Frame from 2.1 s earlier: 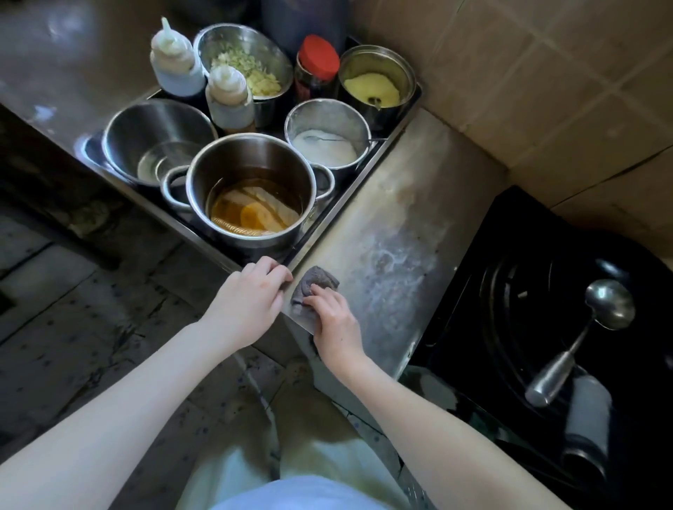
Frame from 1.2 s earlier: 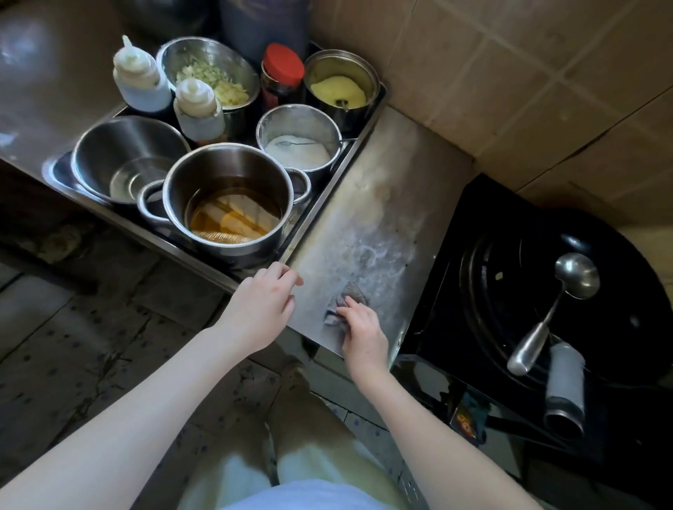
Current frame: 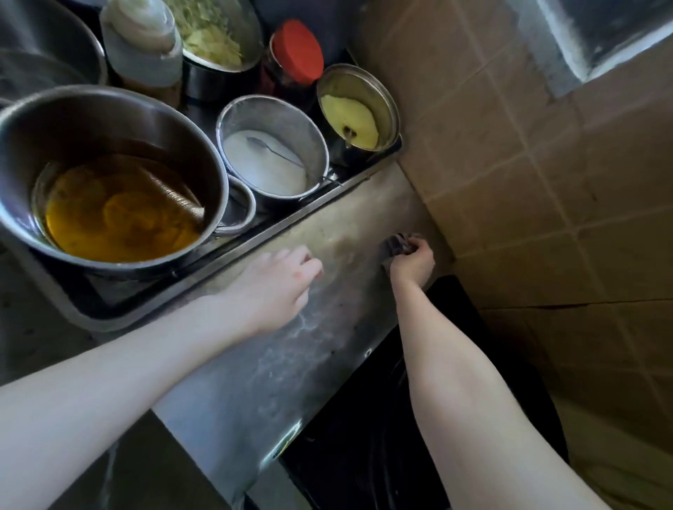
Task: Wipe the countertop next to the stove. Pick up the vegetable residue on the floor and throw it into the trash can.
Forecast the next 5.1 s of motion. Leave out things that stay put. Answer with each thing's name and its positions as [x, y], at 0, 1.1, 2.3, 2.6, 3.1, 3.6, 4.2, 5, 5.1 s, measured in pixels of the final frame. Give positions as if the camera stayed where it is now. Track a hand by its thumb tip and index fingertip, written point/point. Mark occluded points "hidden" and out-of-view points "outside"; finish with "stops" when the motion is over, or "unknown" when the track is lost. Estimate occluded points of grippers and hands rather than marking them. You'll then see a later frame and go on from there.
gray cleaning cloth: [399, 248] [360, 257] [249, 333] [239, 347] [239, 347] [239, 347] hidden hidden hidden
left hand: [311, 278]/[322, 263] [200, 318]/[223, 299] [104, 400]/[140, 376] [162, 442]/[186, 422] outside outside outside outside outside
right hand: [406, 255]/[408, 243] [364, 266]/[365, 248] [219, 407]/[231, 357] [237, 493]/[249, 441] outside outside outside outside outside

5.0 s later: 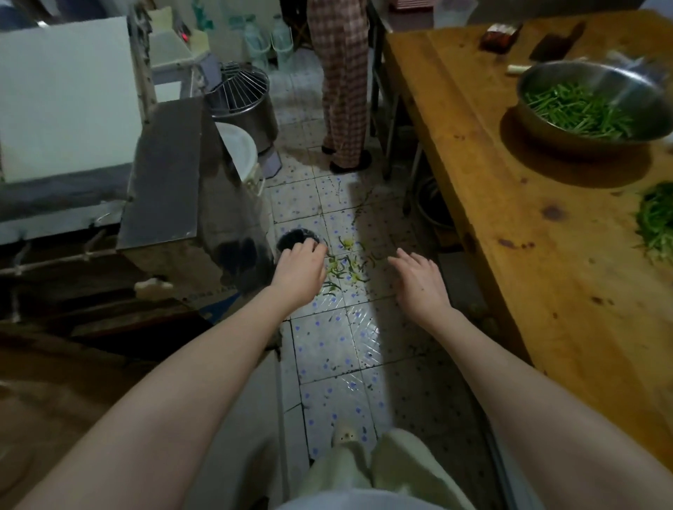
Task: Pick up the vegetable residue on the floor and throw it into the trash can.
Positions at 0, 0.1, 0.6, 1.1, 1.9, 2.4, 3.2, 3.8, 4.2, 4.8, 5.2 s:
left hand: [323, 260]/[323, 245] [328, 252]/[327, 240] [323, 191]/[320, 185] [319, 189]/[316, 185] [318, 249]/[319, 246] [320, 271]/[321, 265] [313, 271]/[312, 265] [318, 281]/[317, 274] [325, 294]/[319, 275] [317, 288]/[321, 281] [306, 287]/[310, 279]
right hand: [408, 276]/[390, 250] [406, 264]/[388, 241] [383, 200]/[372, 186] [374, 200]/[366, 185] [357, 246]/[354, 239] [354, 262]/[350, 254] [354, 263]/[351, 257] [350, 274]/[344, 268] stops

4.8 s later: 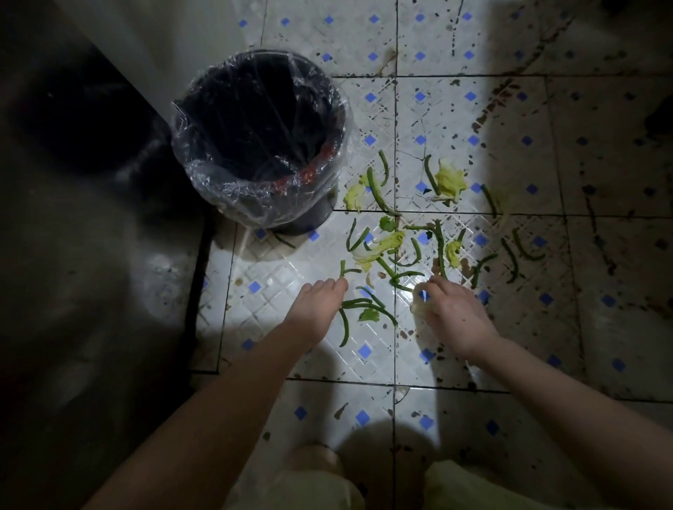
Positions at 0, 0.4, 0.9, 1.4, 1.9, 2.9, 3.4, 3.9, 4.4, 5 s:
bunch of green bean scraps: [347, 301] [328, 276] [305, 265] [308, 257] [335, 285] [339, 307] [333, 307] [335, 310] [341, 312] [335, 314]
left hand: [328, 301]/[343, 283] [294, 290]/[313, 268] [273, 272]/[293, 242] [274, 271]/[291, 235] [307, 283]/[323, 273] [338, 334]/[328, 279] [318, 302]/[325, 281] [306, 303]/[320, 295] [308, 310]/[324, 294] [312, 312]/[315, 313]
right hand: [434, 308]/[415, 285] [437, 303]/[420, 282] [423, 295]/[408, 271] [425, 294]/[410, 272] [426, 296]/[409, 272] [443, 299]/[424, 272] [441, 304]/[422, 278] [440, 307]/[421, 280] [443, 305]/[419, 284] [437, 304]/[415, 285]

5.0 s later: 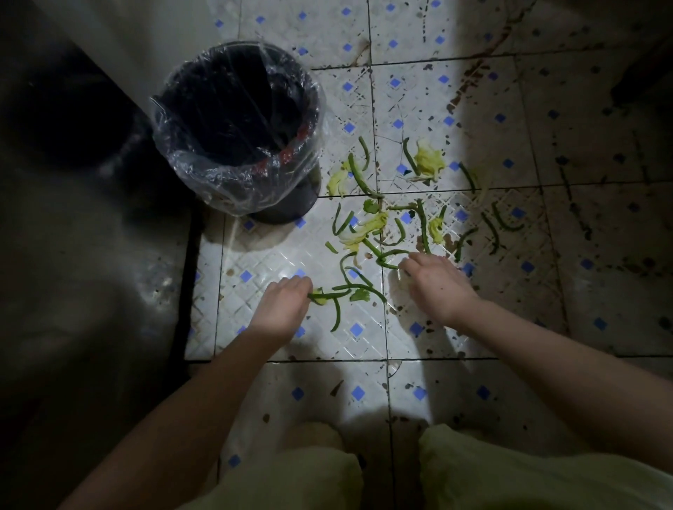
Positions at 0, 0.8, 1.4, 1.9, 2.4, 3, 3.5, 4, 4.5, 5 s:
bunch of green bean scraps: [325, 295] [318, 282] [343, 309] [339, 310] [313, 294] [296, 284] [300, 275] [307, 223] [245, 106] hidden
green beans with a small green leaf: [361, 292] [361, 292] [361, 292] [362, 291] [351, 296] [341, 296] [347, 279] [367, 197] [331, 120] [253, 83]
left hand: [302, 295]/[306, 296] [305, 285]/[305, 278] [329, 299]/[336, 294] [317, 310]/[326, 302] [297, 295]/[301, 290] [284, 283]/[286, 282] [291, 278]/[287, 276] [293, 224]/[290, 223] [214, 129]/[219, 106] [192, 135]/[198, 103]
right hand: [421, 277]/[400, 261] [423, 278]/[402, 261] [418, 282]/[395, 265] [370, 292]/[367, 273] [366, 292]/[357, 287] [360, 275]/[328, 259] [374, 271]/[352, 268] [385, 194]/[375, 193] [348, 111]/[338, 113] [273, 77]/[261, 78]

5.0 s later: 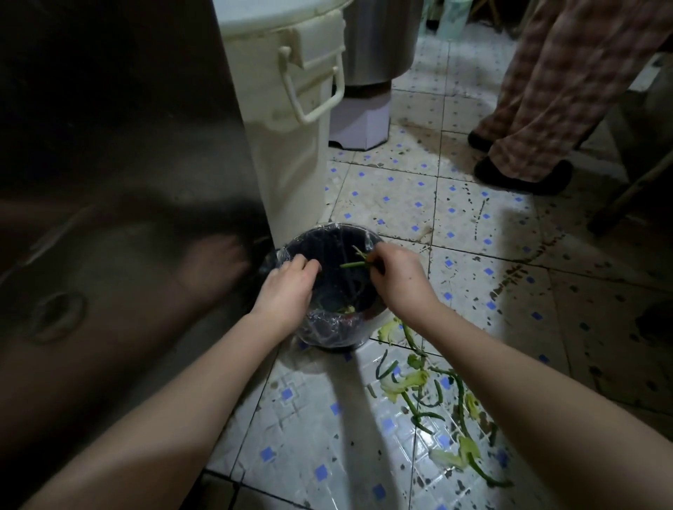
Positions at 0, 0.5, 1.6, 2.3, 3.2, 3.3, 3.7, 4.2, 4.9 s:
bunch of pale stalks and green beans: [465, 452] [465, 452] [465, 452] [465, 452] [472, 402] [468, 401] [459, 402] [476, 411] [474, 413]
yellow-green leaf with bean scraps: [405, 383] [405, 383] [405, 383] [405, 383] [405, 383] [405, 383] [405, 383] [405, 383] [421, 405]
left hand: [306, 282]/[318, 261] [309, 294]/[318, 275] [372, 414]/[388, 399] [371, 425]/[384, 413] [371, 420]/[382, 410] [367, 418]/[379, 407] [373, 398]/[381, 387] [393, 397]/[410, 370] [404, 400]/[419, 394]
right hand: [379, 265]/[370, 263] [370, 274]/[363, 261] [498, 459]/[481, 432] [484, 468]/[461, 439] [471, 409]/[470, 402] [462, 408]/[471, 401] [455, 410]/[462, 403] [473, 423]/[475, 413] [468, 427]/[468, 415]

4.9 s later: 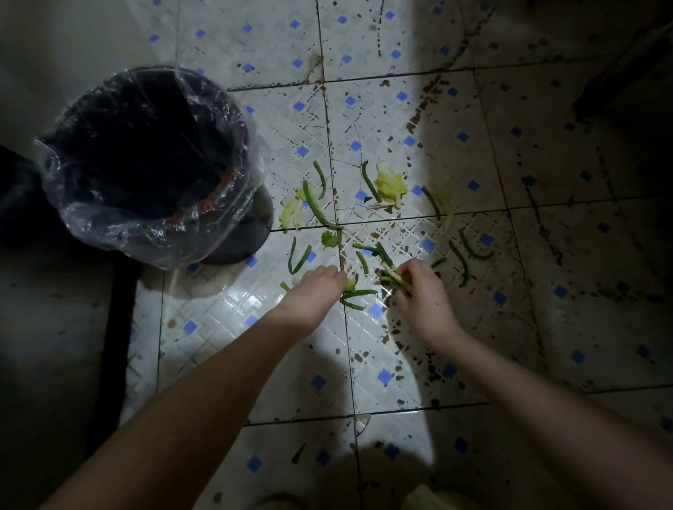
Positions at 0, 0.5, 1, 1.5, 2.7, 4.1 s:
bunch of pale stalks and green beans: [393, 277] [398, 277] [403, 279] [399, 229] [126, 151] hidden
yellow-green leaf with bean scraps: [348, 283] [344, 271] [334, 261] [304, 208] hidden hidden
left hand: [325, 286]/[342, 272] [321, 278]/[332, 267] [324, 281]/[321, 267] [266, 235]/[278, 226] [99, 227]/[90, 188] [289, 278]/[296, 256]
right hand: [397, 289]/[395, 277] [403, 289]/[400, 277] [409, 282]/[403, 270] [404, 235]/[397, 220] [182, 159]/[152, 140] [413, 249]/[388, 219]

